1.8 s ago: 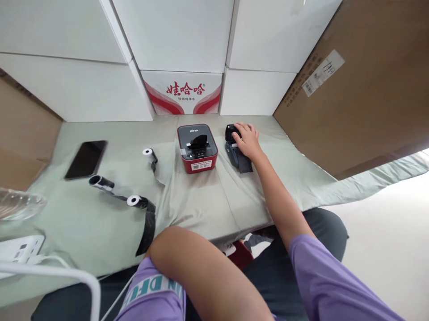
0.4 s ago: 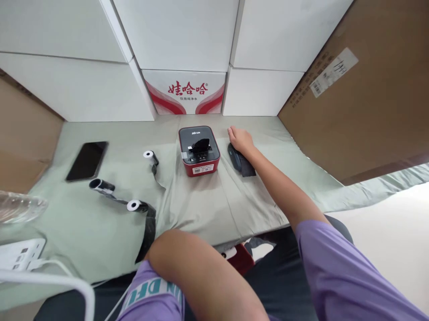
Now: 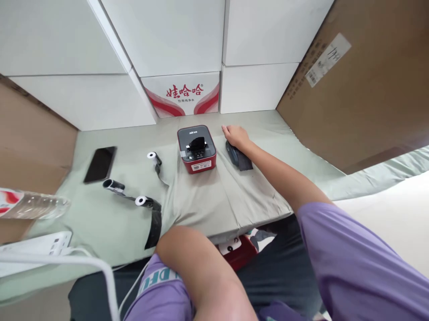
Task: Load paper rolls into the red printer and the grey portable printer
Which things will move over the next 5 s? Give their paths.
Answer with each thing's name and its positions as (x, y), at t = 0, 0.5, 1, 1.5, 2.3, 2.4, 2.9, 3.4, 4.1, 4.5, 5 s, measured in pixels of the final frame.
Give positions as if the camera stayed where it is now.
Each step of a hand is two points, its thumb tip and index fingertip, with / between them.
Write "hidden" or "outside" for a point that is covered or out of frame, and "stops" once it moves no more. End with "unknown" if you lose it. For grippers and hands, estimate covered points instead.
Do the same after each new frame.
grey portable printer: (238, 155) (239, 155) (245, 158) (243, 152) (244, 152) (243, 151) (244, 153) (243, 153) (239, 150) (241, 147) (248, 148)
right hand: (222, 126)/(226, 134) (224, 126)/(226, 134) (223, 125)/(226, 135) (245, 136)/(240, 135) (245, 134)/(241, 132) (245, 134)/(241, 132) (244, 144)/(239, 132) (245, 147)/(240, 129) (230, 154)/(243, 134) (235, 151)/(246, 133) (225, 152)/(226, 138)

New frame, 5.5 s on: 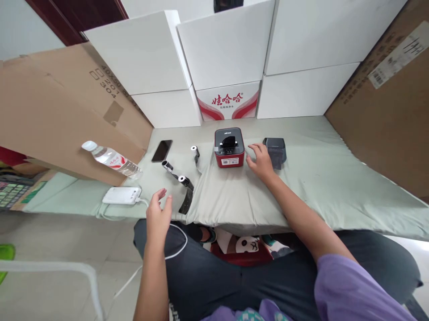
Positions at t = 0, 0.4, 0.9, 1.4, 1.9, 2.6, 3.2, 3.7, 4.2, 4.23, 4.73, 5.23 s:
black paper roll with wide core: hidden hidden hidden hidden hidden hidden hidden hidden (225, 137) (225, 138) (213, 135) (166, 147)
left hand: (169, 196)/(166, 190) (217, 163)/(213, 153) (216, 152)/(217, 151) (217, 154)/(219, 152) (216, 153)/(219, 153) (216, 151)/(220, 152) (218, 150)/(220, 149) (218, 153)/(219, 150) (218, 157)/(216, 148) (218, 157)/(215, 148) (219, 157)/(219, 150) (221, 155)/(219, 147)
right hand: (249, 156)/(246, 147) (247, 159)/(243, 150) (247, 158)/(244, 149) (246, 159)/(243, 150) (246, 159)/(242, 151) (246, 160)/(243, 152) (235, 136)/(231, 137) (229, 145)/(226, 146) (229, 143)/(225, 137) (229, 142)/(224, 137) (214, 134)/(211, 128) (176, 146)/(169, 142)

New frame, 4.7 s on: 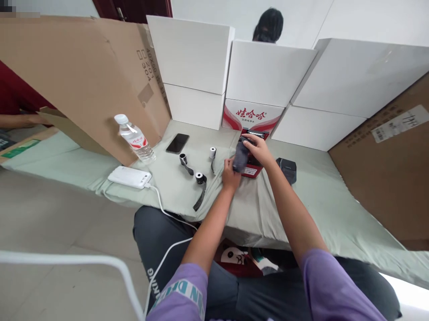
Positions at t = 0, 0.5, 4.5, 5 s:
black paper roll with wide core: (245, 143) (196, 141) (196, 151) (196, 151)
right hand: (243, 142)/(239, 135) (199, 142)/(192, 136) (258, 129)/(254, 133) (248, 141)/(251, 151)

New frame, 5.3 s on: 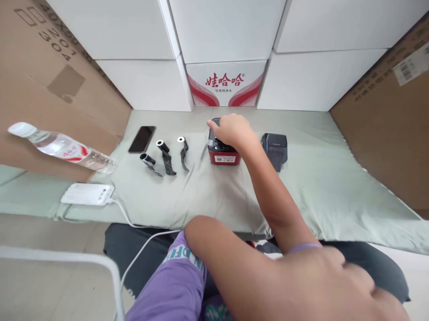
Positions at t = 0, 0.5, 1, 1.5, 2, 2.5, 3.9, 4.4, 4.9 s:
white paper roll with black tail: hidden hidden hidden hidden (273, 143) (269, 144) (268, 107) (166, 131) (173, 145)
right hand: (208, 122)/(219, 132) (273, 107)/(272, 115) (281, 133)/(274, 131) (283, 133)/(281, 126) (282, 137)/(279, 130) (263, 143)/(268, 141) (269, 106)/(271, 105) (163, 130)/(163, 125) (172, 141)/(171, 140)

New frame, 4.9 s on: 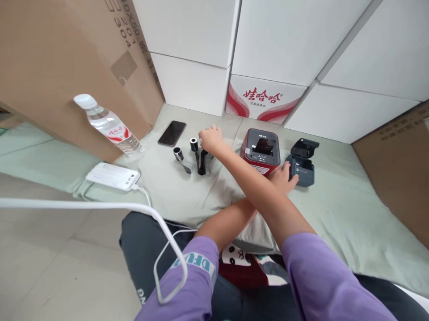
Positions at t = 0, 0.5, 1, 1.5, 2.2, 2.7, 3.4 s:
black paper roll with wide core: (194, 144) (190, 142) (315, 125) (305, 160) (300, 161) hidden hidden
right hand: (205, 141)/(202, 140) (191, 141)/(188, 138) (314, 131)/(296, 120) (307, 166)/(303, 155) (308, 162)/(298, 157) (320, 149)/(316, 141) (307, 166)/(306, 155)

